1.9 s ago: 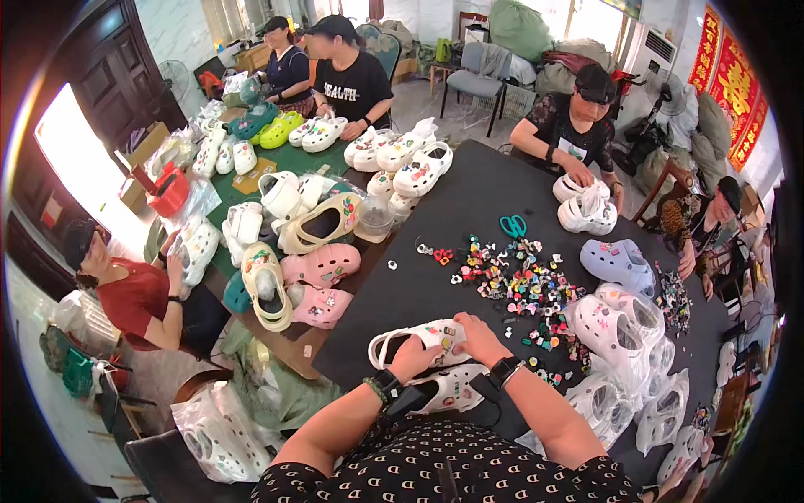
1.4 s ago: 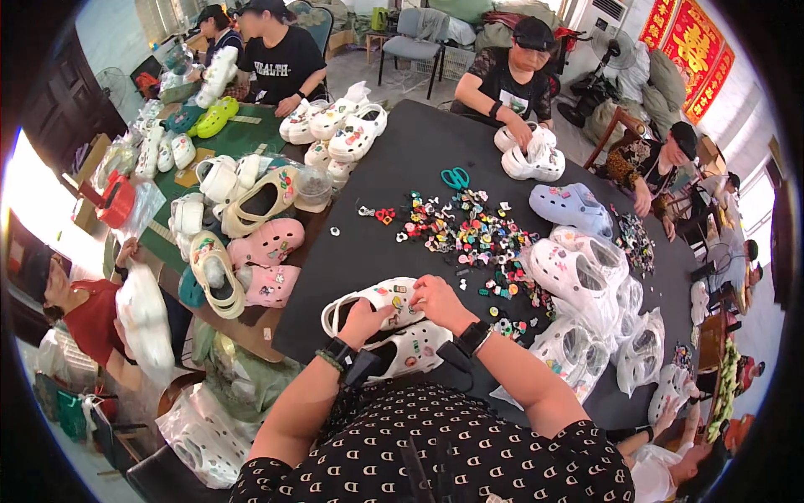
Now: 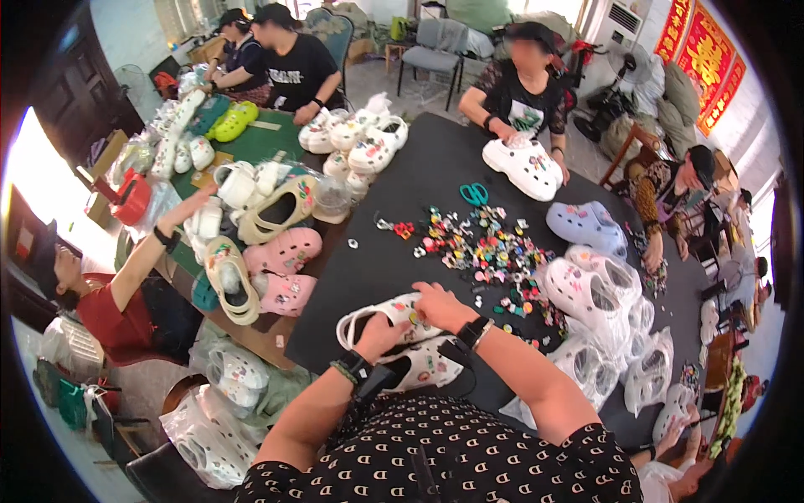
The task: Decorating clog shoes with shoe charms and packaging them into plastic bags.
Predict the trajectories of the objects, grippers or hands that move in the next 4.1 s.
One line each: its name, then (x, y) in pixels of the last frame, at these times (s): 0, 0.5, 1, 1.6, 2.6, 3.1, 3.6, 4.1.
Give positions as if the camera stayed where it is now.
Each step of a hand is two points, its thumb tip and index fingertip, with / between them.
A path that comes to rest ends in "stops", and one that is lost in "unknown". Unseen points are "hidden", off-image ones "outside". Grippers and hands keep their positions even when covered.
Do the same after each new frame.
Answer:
round pink shoe charm: hidden hidden hidden hidden hidden hidden (463, 338) (446, 341)
left hand: (409, 324)/(398, 317) (409, 325)/(393, 319) (408, 334)/(401, 327) (405, 335)/(399, 322) (396, 357)/(403, 360) (417, 356)/(419, 355) (424, 361)/(419, 353) (434, 344)/(431, 352)
right hand: (426, 319)/(426, 315) (426, 325)/(420, 294) (425, 333)/(429, 276) (427, 329)/(428, 281) (521, 350)/(528, 344) (514, 341)/(524, 336) (464, 341)/(464, 336) (446, 342)/(446, 336)

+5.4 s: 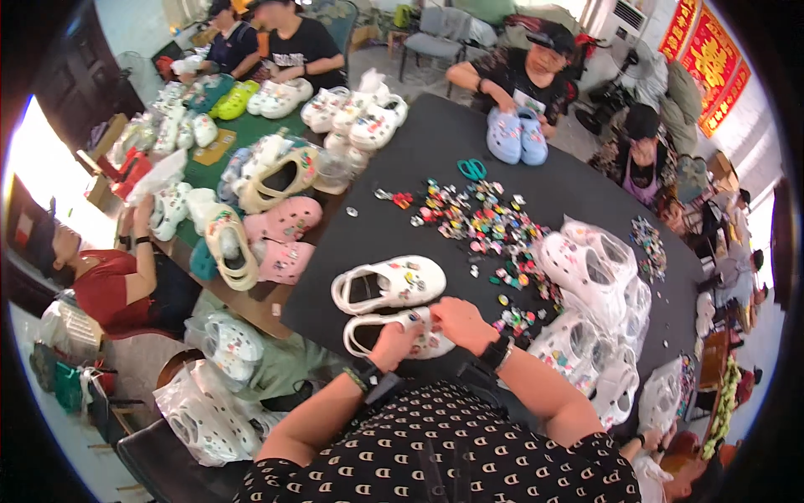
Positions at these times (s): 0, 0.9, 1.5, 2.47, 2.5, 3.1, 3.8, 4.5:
white clog with charms: (389, 284) (389, 284) (389, 284) (392, 285) (392, 285) (372, 267) (230, 147) (239, 147)
white clog with charms: (402, 334) (405, 336) (406, 339) (402, 335) (403, 335) (377, 315) (258, 149) (262, 155)
round pink shoe charm: hidden hidden hidden (431, 314) (433, 314) (414, 298) hidden hidden
left hand: (423, 328)/(426, 325) (425, 332)/(426, 331) (429, 338)/(429, 328) (368, 329)/(365, 296) (368, 331)/(365, 298) (351, 292)/(346, 285) (233, 173)/(228, 175) (311, 265)/(303, 238)
right hand: (436, 325)/(439, 322) (437, 322)/(437, 317) (438, 331)/(438, 302) (468, 335)/(481, 305) (468, 335)/(481, 305) (468, 336)/(483, 306) (467, 338)/(483, 311) (458, 329)/(473, 303)

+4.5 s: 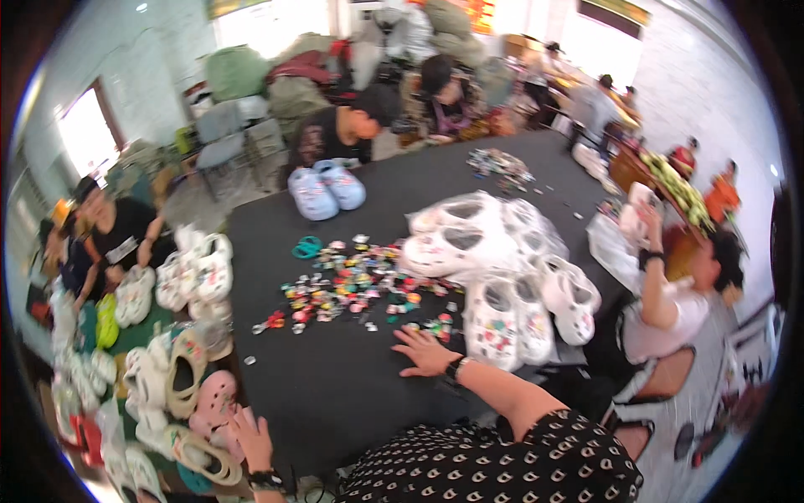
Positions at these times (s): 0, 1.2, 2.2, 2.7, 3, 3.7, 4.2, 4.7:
white clog with heart charms: (575, 284) (562, 282) (467, 269) (355, 360) (353, 360) (345, 362) stops
white clog with star charms: (567, 309) (560, 309) (492, 306) (391, 377) (389, 380) (386, 393) stops
right hand: (405, 374)/(397, 346) (571, 288)/(568, 284) (483, 277)/(481, 271) (339, 377)/(331, 362) (353, 395)/(339, 374) (460, 376)/(458, 373) (448, 373)/(448, 370) (450, 320)/(444, 313)

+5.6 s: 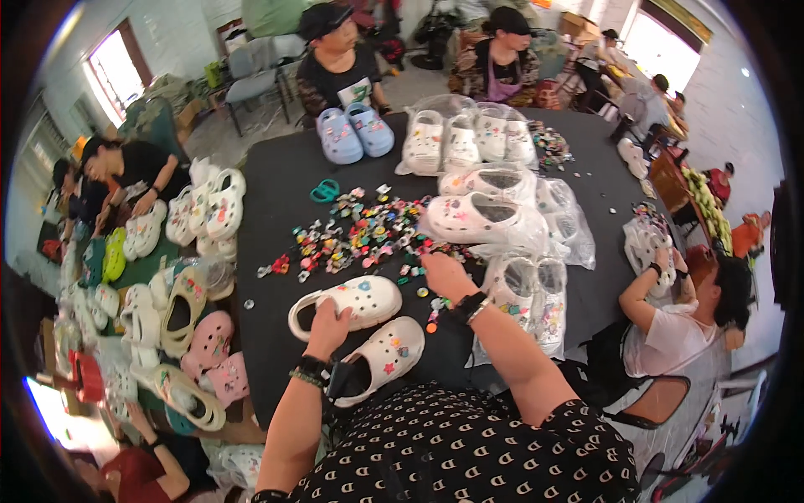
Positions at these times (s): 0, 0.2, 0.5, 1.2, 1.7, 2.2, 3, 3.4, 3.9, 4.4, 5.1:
left hand: (347, 312)/(333, 313) (338, 317)/(329, 311) (332, 317)/(318, 306) (345, 317)/(332, 318) (347, 317)/(332, 318) (348, 320)/(333, 321) (346, 317)/(332, 318) (348, 316)/(334, 317) (348, 318)/(334, 317) (348, 319)/(335, 320) (337, 349)/(326, 344)
right hand: (427, 271)/(425, 267) (421, 282)/(421, 273) (403, 275)/(406, 271) (379, 309)/(378, 305) (373, 312)/(372, 305) (369, 311)/(354, 286) (372, 312)/(375, 307) (370, 310)/(368, 309) (373, 313)/(377, 271) (370, 313)/(375, 277) (446, 296)/(447, 287)

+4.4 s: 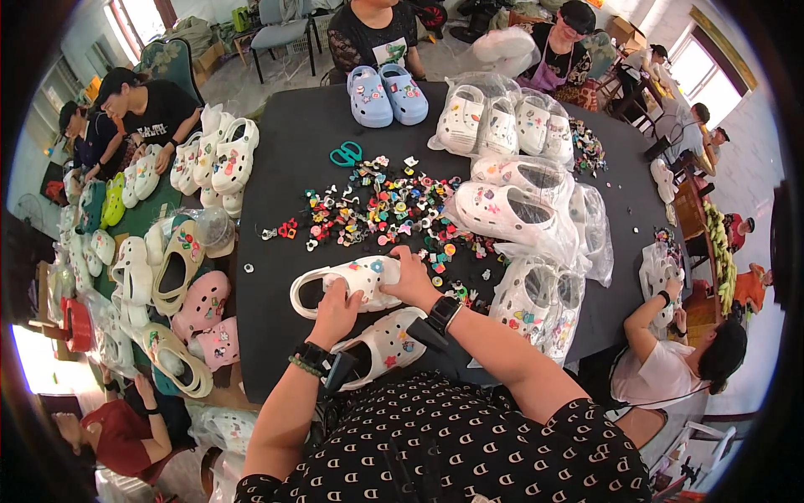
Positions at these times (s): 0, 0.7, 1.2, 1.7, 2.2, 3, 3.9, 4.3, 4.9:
white clog with star charms: (381, 347) (381, 347) (375, 345) (356, 346) (356, 342) (353, 351) stops
left hand: (360, 295)/(345, 293) (344, 329)/(333, 321) (368, 327)/(380, 328) (359, 337)/(361, 340) (356, 327)/(355, 332) (358, 335)/(365, 333) (368, 346)/(370, 338) (366, 345)/(367, 339) (364, 349)/(364, 342)
right hand: (383, 291)/(395, 252) (465, 287)/(468, 278) (479, 289)/(478, 288) (466, 282)/(468, 271) (448, 287)/(456, 277) (379, 340)/(376, 333) (374, 343)/(362, 315) (377, 347)/(370, 327) (371, 348)/(367, 329)

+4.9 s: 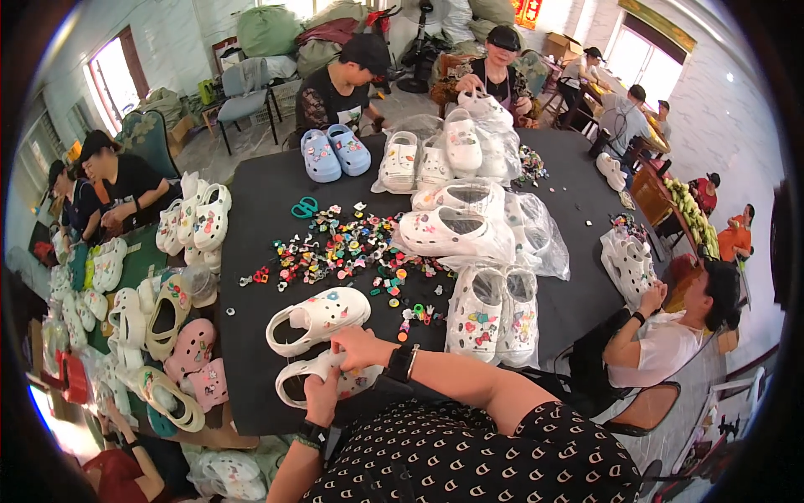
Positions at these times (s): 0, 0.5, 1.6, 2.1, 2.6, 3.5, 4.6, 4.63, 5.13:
white clog with heart charms: (319, 319) (319, 319) (266, 319) (121, 331) (114, 316) (157, 333) (141, 331) stops
white clog with star charms: (329, 377) (335, 362) (310, 356) (165, 321) (162, 312) (196, 335) stops
left hand: (338, 368)/(339, 363) (326, 374)/(322, 371) (273, 364)/(267, 360) (160, 359)/(148, 358) (150, 345)/(137, 338) (168, 359)/(150, 337) (274, 436)/(261, 432) (278, 444)/(265, 441) (242, 486)/(224, 490)
right hand: (345, 367)/(341, 351) (391, 343)/(391, 331) (404, 353)/(405, 328) unknown

